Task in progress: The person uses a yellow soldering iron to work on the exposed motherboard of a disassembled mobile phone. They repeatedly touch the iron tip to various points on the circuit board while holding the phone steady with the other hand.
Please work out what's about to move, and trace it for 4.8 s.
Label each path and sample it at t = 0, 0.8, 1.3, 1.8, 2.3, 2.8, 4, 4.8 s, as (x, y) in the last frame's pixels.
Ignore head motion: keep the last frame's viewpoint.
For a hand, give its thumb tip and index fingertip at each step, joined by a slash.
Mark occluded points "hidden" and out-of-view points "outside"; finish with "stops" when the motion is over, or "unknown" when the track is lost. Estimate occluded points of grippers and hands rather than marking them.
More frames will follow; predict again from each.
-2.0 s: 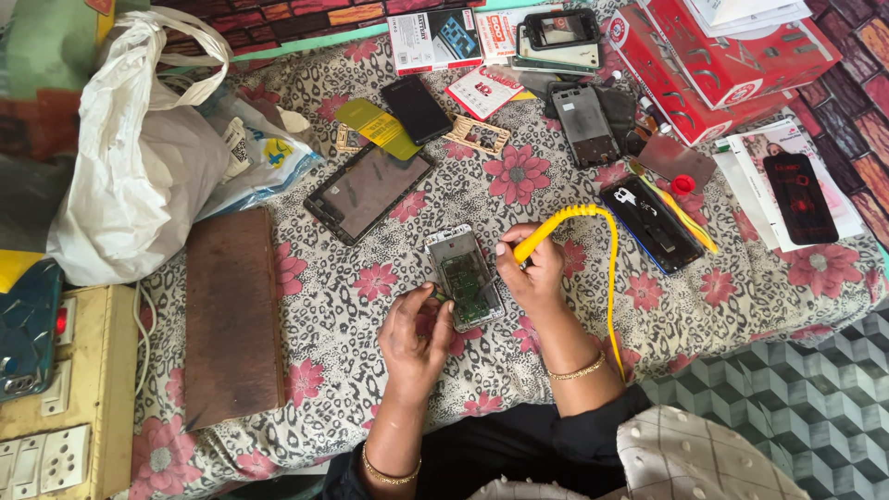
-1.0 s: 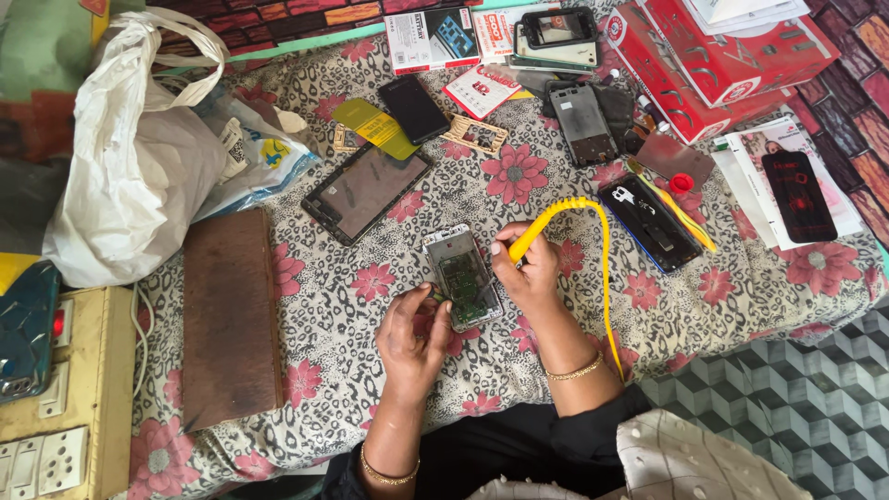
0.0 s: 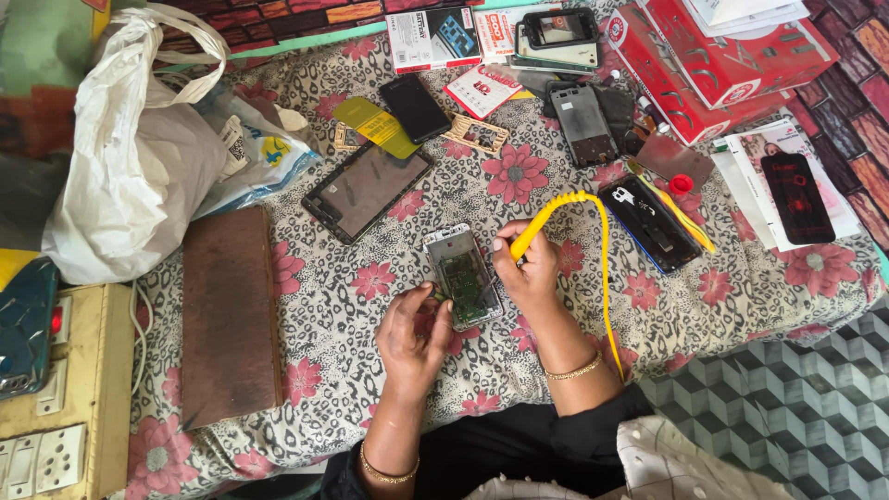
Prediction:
yellow soldering iron: (525, 239) (531, 237) (533, 237) (530, 232) (532, 269) (530, 307) (542, 287) (544, 291)
small yellow and black screwdriver: (436, 293) (433, 292) (433, 292) (433, 293) (431, 296) (415, 291) stops
left hand: (448, 303)/(427, 284) (444, 301)/(423, 282) (445, 301)/(424, 282) (445, 301)/(424, 282) (444, 302)/(423, 283) (430, 303)/(399, 280) stops
right hand: (498, 241)/(503, 236) (503, 238)/(509, 230) (506, 238)/(510, 231) (498, 239)/(508, 225) (518, 288)/(512, 267) (513, 315)/(514, 295) (520, 297)/(525, 278) (523, 296)/(529, 277)

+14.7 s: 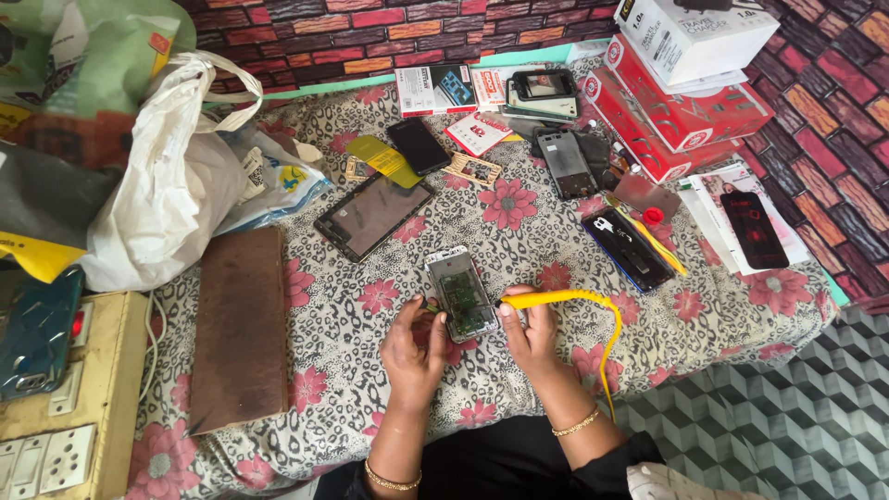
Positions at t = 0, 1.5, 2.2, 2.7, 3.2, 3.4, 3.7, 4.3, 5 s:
yellow soldering iron: (525, 300) (519, 316) (511, 320) (512, 321) (511, 322) (509, 323) (509, 323) (519, 286) (519, 274)
small yellow and black screwdriver: (429, 306) (437, 316) (434, 314) (439, 318) (440, 317) (439, 319) (437, 318) (443, 318) (446, 313)
left hand: (441, 317)/(418, 298) (444, 326)/(425, 302) (441, 326)/(422, 301) (443, 328)/(426, 305) (444, 327)/(429, 304) (444, 328)/(427, 306) (443, 327)/(427, 303) (449, 330)/(431, 303) (451, 327)/(438, 300)
right hand: (505, 305)/(510, 292) (503, 322)/(508, 310) (497, 327)/(502, 311) (497, 326)/(502, 311) (496, 327)/(501, 312) (495, 328)/(500, 313) (494, 328)/(499, 313) (502, 298)/(504, 286) (497, 287)/(498, 280)

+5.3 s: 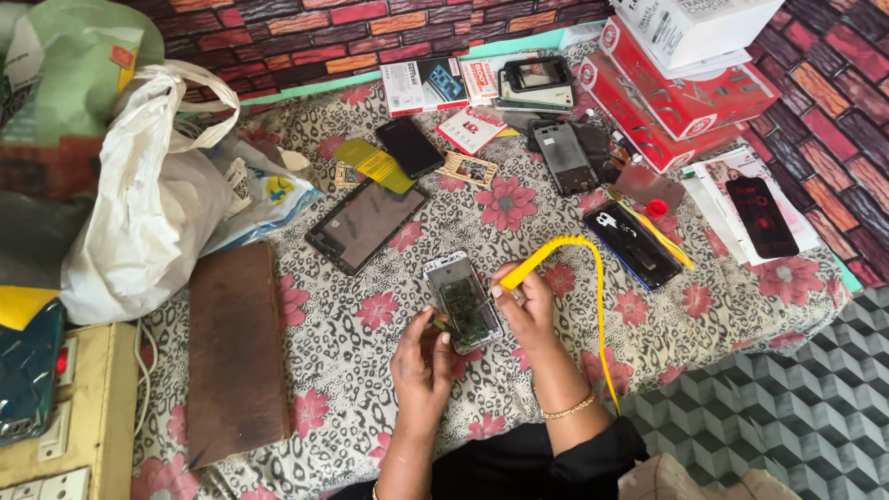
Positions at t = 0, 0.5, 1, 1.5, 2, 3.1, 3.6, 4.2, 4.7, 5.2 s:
yellow soldering iron: (518, 274) (512, 274) (516, 272) (517, 264) (518, 264) (512, 283) (508, 300) (508, 299) (506, 299) (516, 289)
small yellow and black screwdriver: (438, 322) (433, 322) (432, 321) (431, 323) (432, 323) (432, 322) (430, 322) (411, 322) stops
left hand: (445, 335)/(429, 309) (442, 336)/(422, 308) (444, 334)/(423, 307) (441, 335)/(421, 308) (442, 336)/(422, 308) (441, 334)/(421, 307) (441, 336)/(420, 309) (427, 330)/(392, 311) (427, 330)/(397, 308) (427, 329)/(406, 306)
right hand: (495, 287)/(497, 279) (489, 290)/(492, 277) (493, 287)/(495, 274) (495, 280)/(498, 269) (495, 279)/(498, 269) (490, 293)/(493, 285) (486, 309)/(488, 300) (485, 310)/(488, 301) (483, 313)/(485, 304) (493, 300)/(498, 292)

